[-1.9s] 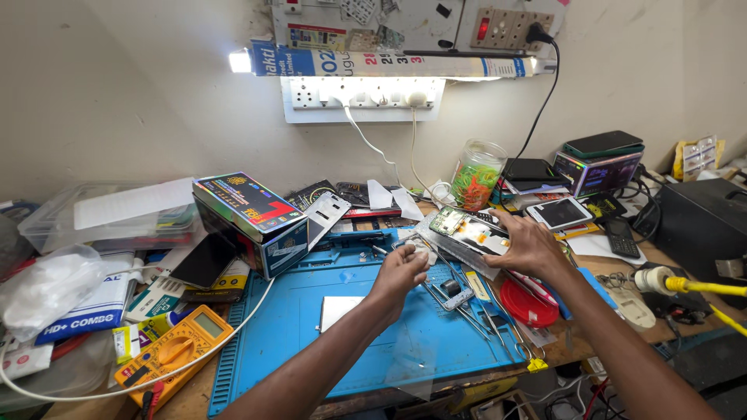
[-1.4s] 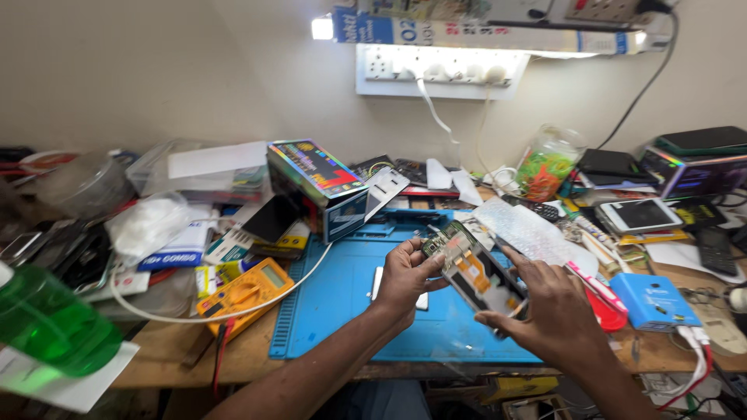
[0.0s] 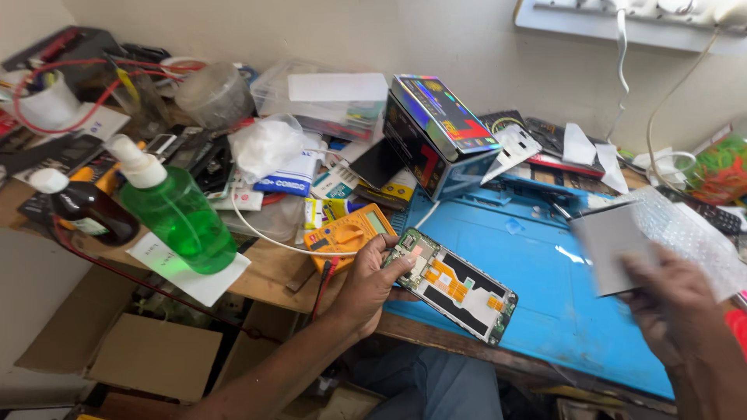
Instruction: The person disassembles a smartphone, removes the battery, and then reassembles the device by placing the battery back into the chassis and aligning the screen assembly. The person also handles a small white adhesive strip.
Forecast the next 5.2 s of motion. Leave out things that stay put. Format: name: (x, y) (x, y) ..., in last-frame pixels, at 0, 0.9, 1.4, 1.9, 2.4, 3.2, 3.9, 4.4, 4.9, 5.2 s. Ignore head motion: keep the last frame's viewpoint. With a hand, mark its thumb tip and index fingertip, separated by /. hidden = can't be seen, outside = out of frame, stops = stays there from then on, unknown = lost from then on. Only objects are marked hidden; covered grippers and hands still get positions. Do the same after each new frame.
opened smartphone chassis: (453, 286) (479, 297) (474, 295) (470, 294) (473, 297) (482, 310) (490, 333) (490, 334) (482, 336) (484, 338)
white phone battery: (616, 247) (505, 310) (490, 305) (480, 302) (484, 306) (489, 330) (491, 354) (490, 354) (483, 355) (483, 357)
left hand: (414, 254)/(411, 244) (443, 262)/(437, 255) (441, 261)/(435, 254) (441, 262)/(436, 254) (438, 264)/(435, 254) (475, 319)/(480, 296) (481, 336)/(484, 317) (482, 337)/(484, 317) (476, 297)/(477, 319) (477, 302)/(485, 316)
right hand: (624, 256)/(612, 242) (510, 349)/(508, 307) (496, 345)/(497, 305) (488, 342)/(491, 303) (531, 316)/(531, 280) (512, 338)/(503, 329) (516, 304)/(507, 305) (516, 307)/(507, 306) (522, 312)/(505, 305) (513, 318)/(503, 307)

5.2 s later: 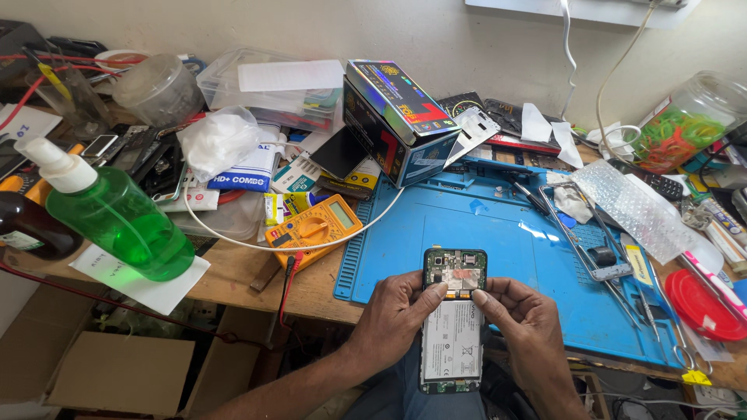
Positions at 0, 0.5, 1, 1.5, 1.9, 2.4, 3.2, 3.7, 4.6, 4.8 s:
opened smartphone chassis: (453, 320) (454, 320) (458, 323) (460, 328) (460, 332) (456, 335) stops
white phone battery: (452, 339) (450, 340) (453, 345) (455, 350) (455, 355) stops
left hand: (443, 285)/(453, 298) (445, 288)/(454, 298) (447, 300)/(462, 302) (451, 308)/(465, 304) (451, 308)/(462, 305) (449, 302)/(457, 311) (452, 314)/(453, 322) (449, 310)/(460, 307) (447, 306)/(455, 317) (447, 305)/(457, 314)
right hand: (480, 297)/(471, 287) (483, 297)/(470, 289) (485, 322)/(491, 300) (492, 318)/(490, 305) (491, 315)/(488, 302) (493, 316)/(493, 298) (488, 320)/(498, 296) (487, 315)/(491, 298) (488, 313)/(484, 303) (487, 317)/(483, 302)

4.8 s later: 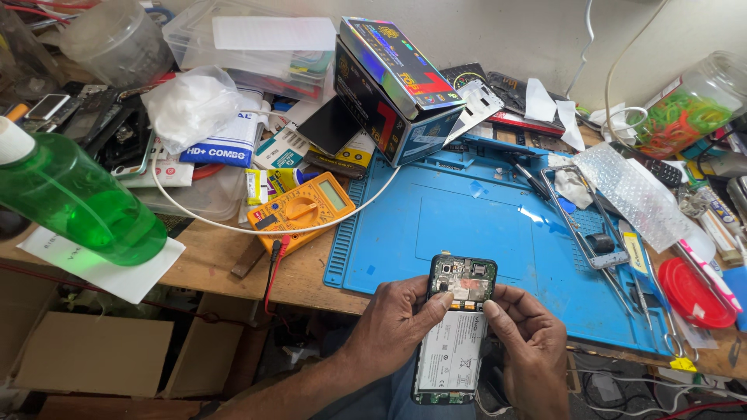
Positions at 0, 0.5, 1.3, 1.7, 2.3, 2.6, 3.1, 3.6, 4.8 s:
opened smartphone chassis: (454, 329) (456, 329) (461, 330) (462, 332) (468, 338) (455, 315) (457, 296) (439, 247) (431, 249)
white phone battery: (451, 350) (451, 350) (457, 351) (458, 355) (466, 359) (457, 331) (462, 312) (447, 257) (446, 256)
left hand: (451, 296)/(459, 304) (451, 297)/(459, 305) (458, 295)/(467, 299) (461, 304)/(466, 300) (470, 289)/(473, 287) (444, 271)/(450, 263) (437, 284)/(436, 273) (411, 248)/(412, 221) (412, 260)/(409, 238)
right hand: (489, 306)/(485, 290) (486, 306)/(486, 288) (481, 304)/(477, 287) (490, 305)/(478, 290) (493, 303)/(481, 290) (480, 327)/(475, 296) (519, 314)/(509, 286) (574, 339)/(561, 311) (534, 309)/(541, 274)

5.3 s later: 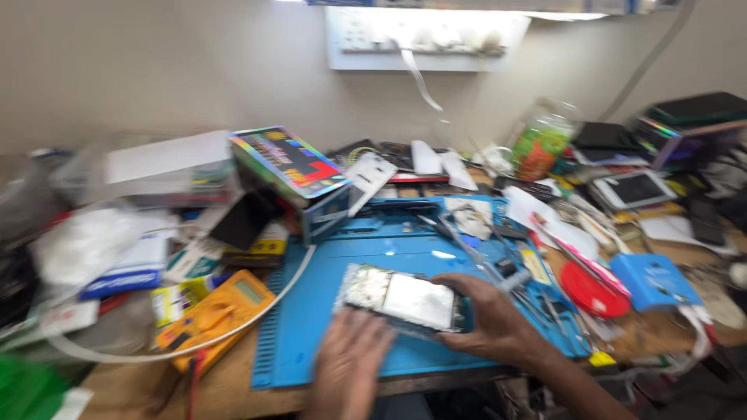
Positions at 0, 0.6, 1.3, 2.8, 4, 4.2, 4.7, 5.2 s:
black motherboard cover plate: hidden hidden (383, 258) (297, 295) stops
thin silver phone frame: (483, 252) (485, 255) (488, 259) (433, 252) (407, 306) (404, 308) (395, 312) (402, 307)
left hand: (358, 323)/(351, 302) (359, 311)/(359, 275) (375, 255)/(374, 231) (370, 262)/(375, 260) (361, 307)/(362, 303) (358, 307)/(356, 293) (354, 321)/(350, 304) (352, 312)/(360, 305)
right hand: (441, 339)/(432, 279) (439, 224)/(432, 211) (467, 259)/(478, 236) (495, 324)/(491, 302) (408, 325)/(406, 306) (408, 319)/(409, 303) (405, 343)/(400, 315) (404, 321)/(403, 307)

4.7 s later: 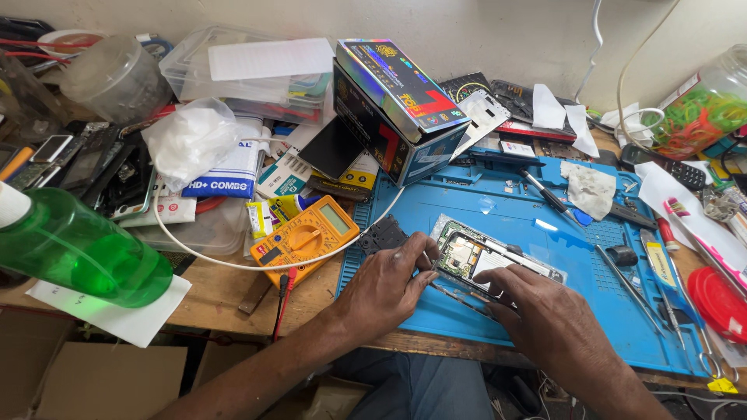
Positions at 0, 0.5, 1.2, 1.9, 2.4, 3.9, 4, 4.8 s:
black motherboard cover plate: (383, 237) (383, 237) (383, 237) (383, 237) (383, 237) (495, 231) (498, 231) (507, 248)
thin silver phone frame: (484, 276) (490, 272) (489, 275) (491, 276) (492, 276) (499, 282) stops
left hand: (432, 275)/(430, 257) (432, 266)/(441, 260) (420, 286)/(452, 272) (412, 289)/(457, 269) (416, 287)/(458, 274) (480, 219)/(483, 210) (475, 219)/(480, 212) (427, 284)/(458, 210)
right hand: (483, 309)/(480, 278) (482, 285)/(482, 269) (468, 275)/(484, 285) (468, 276)/(484, 286) (468, 278)/(487, 289) (500, 249)/(497, 231) (508, 247)/(500, 236) (513, 242)/(507, 221)

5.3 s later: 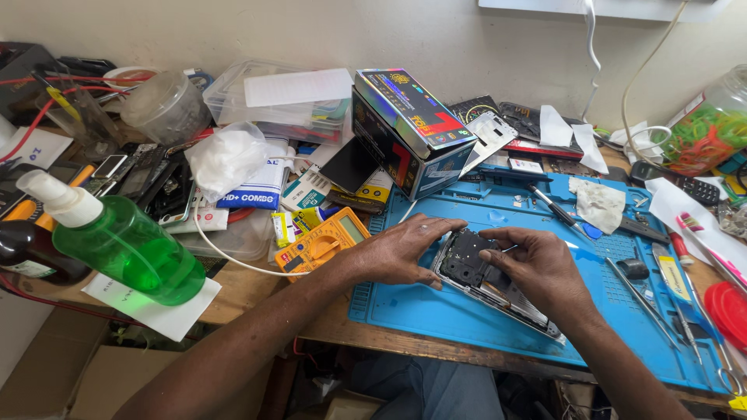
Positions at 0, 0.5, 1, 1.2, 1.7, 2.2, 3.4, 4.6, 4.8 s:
left hand: (437, 294)/(463, 222) (442, 290)/(469, 221) (442, 292)/(472, 223) (443, 290)/(471, 221) (441, 290)/(465, 216) (441, 272)/(458, 238) (430, 291)/(452, 276) (450, 320)/(434, 292) (458, 329)/(439, 301)
right hand: (483, 258)/(482, 237) (481, 262)/(480, 242) (480, 283)/(469, 257) (484, 287)/(479, 255) (470, 297)/(476, 249) (474, 288)/(477, 244) (493, 286)/(489, 247) (511, 325)/(501, 243) (510, 332)/(511, 246)

